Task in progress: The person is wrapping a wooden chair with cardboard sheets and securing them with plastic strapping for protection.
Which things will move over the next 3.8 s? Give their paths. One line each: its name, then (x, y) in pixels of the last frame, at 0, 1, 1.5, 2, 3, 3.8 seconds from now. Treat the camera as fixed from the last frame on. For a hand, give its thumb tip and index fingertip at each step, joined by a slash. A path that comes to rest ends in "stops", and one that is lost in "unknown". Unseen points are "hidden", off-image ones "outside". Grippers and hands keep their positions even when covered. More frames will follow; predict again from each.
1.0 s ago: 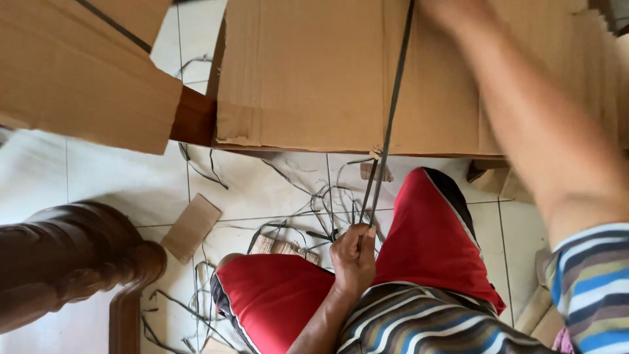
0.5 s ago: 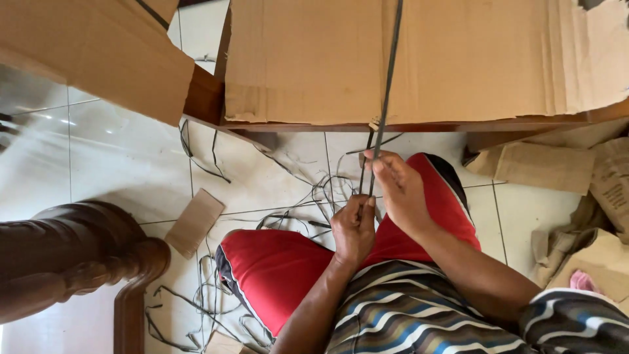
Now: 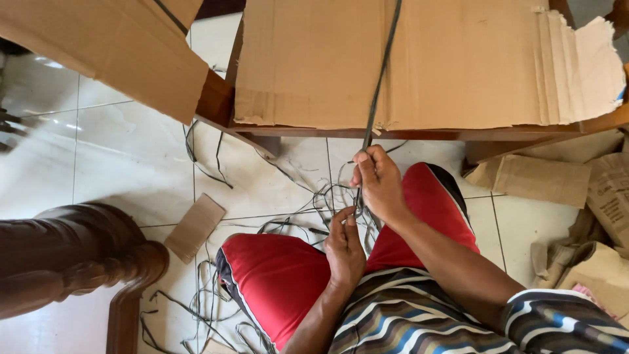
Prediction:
left hand: (349, 222)/(353, 210) (327, 284)/(333, 280) (327, 230)/(326, 218) (374, 148)/(374, 141) (366, 145)/(373, 146) (370, 158)/(376, 160)
right hand: (362, 156)/(354, 163) (362, 150)/(353, 159) (360, 160)/(351, 170) (357, 163)/(351, 172) (375, 182)/(370, 189) (431, 6)/outside

